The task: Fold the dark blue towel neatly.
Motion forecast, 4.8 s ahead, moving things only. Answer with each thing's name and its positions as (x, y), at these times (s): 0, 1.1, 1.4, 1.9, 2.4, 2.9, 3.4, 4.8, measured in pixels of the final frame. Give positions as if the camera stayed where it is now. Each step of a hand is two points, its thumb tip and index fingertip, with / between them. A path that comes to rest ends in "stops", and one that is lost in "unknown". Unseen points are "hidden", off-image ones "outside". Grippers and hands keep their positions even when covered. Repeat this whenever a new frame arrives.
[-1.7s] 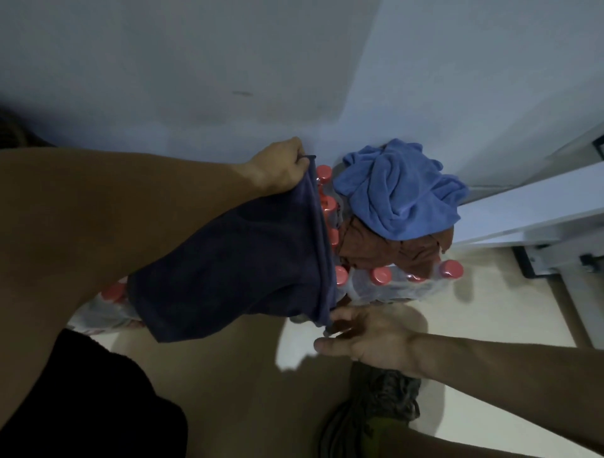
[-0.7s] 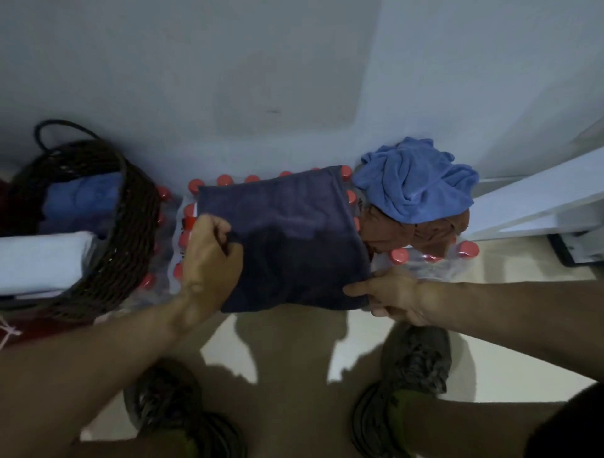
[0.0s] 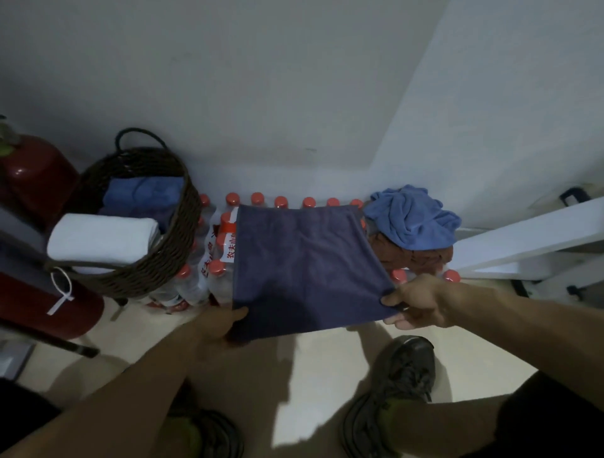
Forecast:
dark blue towel: (304, 269) (310, 167) (296, 179) (304, 170) (294, 255) (289, 244) (289, 246) (305, 242)
left hand: (249, 308)/(249, 309) (195, 112)/(190, 147) (189, 99)/(203, 126) (203, 157)/(205, 173) (224, 273)/(223, 281) (221, 218)/(218, 230) (220, 215)/(213, 225) (261, 243)/(252, 228)
right hand: (382, 305)/(385, 303) (425, 95)/(437, 150) (410, 101)/(410, 148) (412, 151)/(409, 181) (369, 298)/(382, 304) (353, 220)/(360, 228) (348, 216)/(352, 227) (353, 222)/(360, 229)

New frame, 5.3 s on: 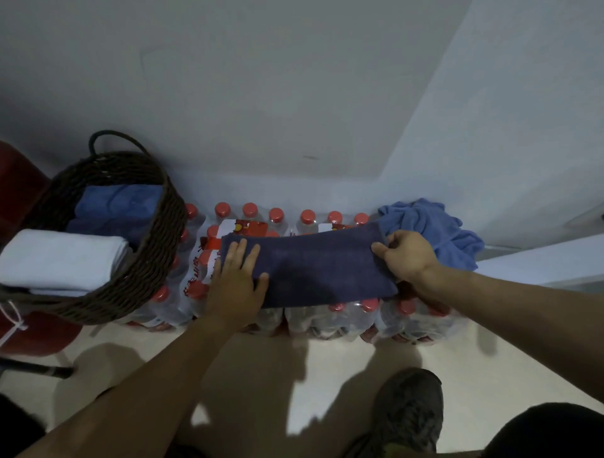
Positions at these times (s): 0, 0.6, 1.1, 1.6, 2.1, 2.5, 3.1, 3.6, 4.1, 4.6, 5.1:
dark blue towel: (310, 267) (247, 281) (241, 284) (242, 275) (315, 287) (346, 280) (330, 276) (340, 285) (338, 275) (333, 281) (357, 283)
left hand: (263, 270)/(253, 242) (216, 272)/(219, 280) (234, 286)/(225, 286) (249, 262)/(251, 238) (283, 234)/(282, 220) (316, 281)/(319, 264) (316, 309)/(318, 287) (312, 269)/(307, 264) (309, 255)/(300, 254) (309, 271)/(293, 268) (362, 295)/(343, 267)
right hand: (374, 243)/(387, 258) (254, 257)/(262, 253) (242, 257)/(235, 259) (269, 263)/(244, 226) (347, 251)/(344, 254) (366, 283)/(359, 270) (358, 306)/(350, 287) (363, 296)/(364, 280) (359, 261)/(366, 262) (356, 273)/(366, 271) (375, 308)/(371, 259)

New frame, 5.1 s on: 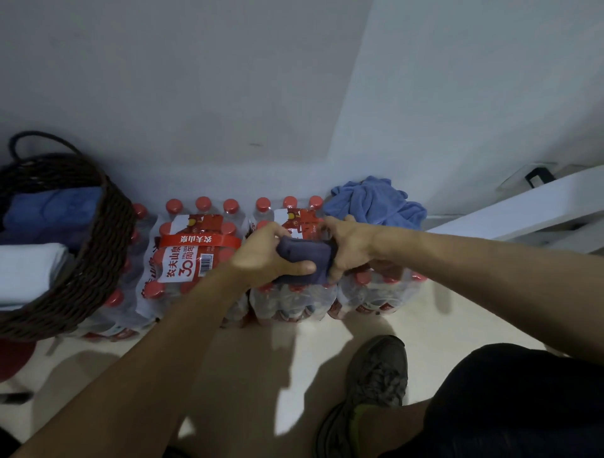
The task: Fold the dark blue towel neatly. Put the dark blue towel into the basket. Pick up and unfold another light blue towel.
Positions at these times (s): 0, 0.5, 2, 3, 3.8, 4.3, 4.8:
dark blue towel: (304, 257) (319, 230) (31, 224) (43, 232) (19, 229) stops
light blue towel: (375, 203) (375, 203) (375, 203) (375, 203) (364, 230) (355, 213) (367, 205)
left hand: (314, 269)/(296, 246) (316, 201)/(312, 167) outside (29, 245)/(28, 212) (320, 194)/(316, 194) (381, 246)/(377, 219) (388, 175)/(375, 170)
right hand: (330, 281)/(324, 236) (296, 231)/(297, 226) (44, 205)/(50, 190) (52, 235)/(44, 225) (354, 190)/(350, 184) (376, 229)/(377, 217) (383, 150)/(376, 147)

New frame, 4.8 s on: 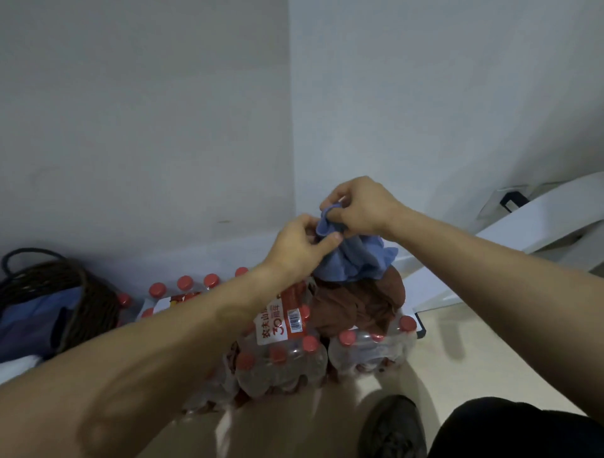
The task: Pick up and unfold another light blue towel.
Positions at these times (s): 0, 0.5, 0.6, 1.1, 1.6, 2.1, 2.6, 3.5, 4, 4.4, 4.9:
light blue towel: (351, 253) (183, 269) (153, 298) (130, 329) (116, 328) (139, 301) (110, 346) (106, 322) (94, 306) (103, 315) (139, 348)
left hand: (339, 235)/(329, 232) (178, 204)/(189, 212) (157, 227)/(168, 235) (104, 240)/(115, 253) (87, 222)/(81, 239) (54, 221)/(47, 220) (121, 245)/(122, 237) (102, 310)/(78, 316) (60, 261)/(89, 260) (71, 312)/(60, 330) (97, 306)/(100, 312)
right hand: (331, 213)/(325, 211) (191, 169)/(189, 184) (173, 194)/(176, 209) (148, 217)/(146, 237) (158, 304)/(168, 292) (174, 211)/(167, 223) (93, 223)/(88, 230) (123, 234)/(114, 232) (130, 205)/(152, 210) (130, 216)/(171, 222) (180, 308)/(192, 314)

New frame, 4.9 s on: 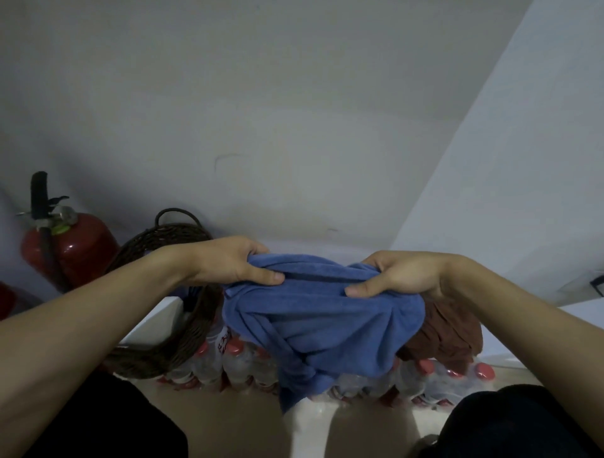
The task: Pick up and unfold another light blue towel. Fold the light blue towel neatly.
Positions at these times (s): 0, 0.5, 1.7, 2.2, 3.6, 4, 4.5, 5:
light blue towel: (319, 319) (299, 320) (292, 323) (294, 322) (307, 336) (307, 344) (299, 339) (306, 319)
left hand: (287, 277)/(280, 281) (277, 267)/(259, 280) (251, 259)/(240, 251) (260, 347)/(252, 360) (244, 371)/(230, 378) (252, 347)/(242, 367) (251, 389)/(238, 408) (271, 357)/(275, 367)
right hand: (347, 297)/(343, 304) (351, 267)/(354, 282) (366, 270)/(372, 267) (337, 342)/(350, 346) (379, 390)/(382, 388) (363, 352)/(365, 342) (270, 296)/(263, 278) (308, 361)/(316, 356)

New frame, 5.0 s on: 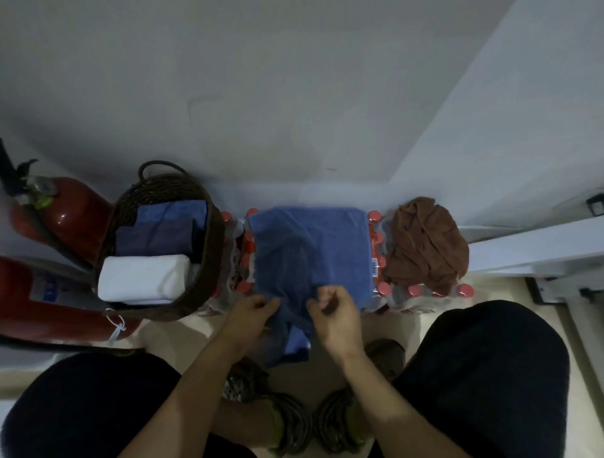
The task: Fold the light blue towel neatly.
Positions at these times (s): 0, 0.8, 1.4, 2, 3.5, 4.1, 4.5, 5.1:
light blue towel: (307, 266) (319, 275) (324, 271) (340, 279) (316, 260) (316, 266) (316, 268) (320, 269)
left hand: (277, 301)/(282, 307) (305, 325)/(302, 327) (307, 316)/(305, 315) (350, 323)/(339, 328) (257, 227)/(254, 228) (268, 254)/(261, 262) (270, 245)/(270, 224) (277, 222)/(276, 221)
right hand: (310, 303)/(317, 299) (313, 317)/(318, 308) (330, 338)/(336, 334) (340, 326)/(340, 310) (367, 226)/(368, 228) (362, 250)/(358, 246) (370, 245)/(374, 230) (379, 238)/(370, 239)

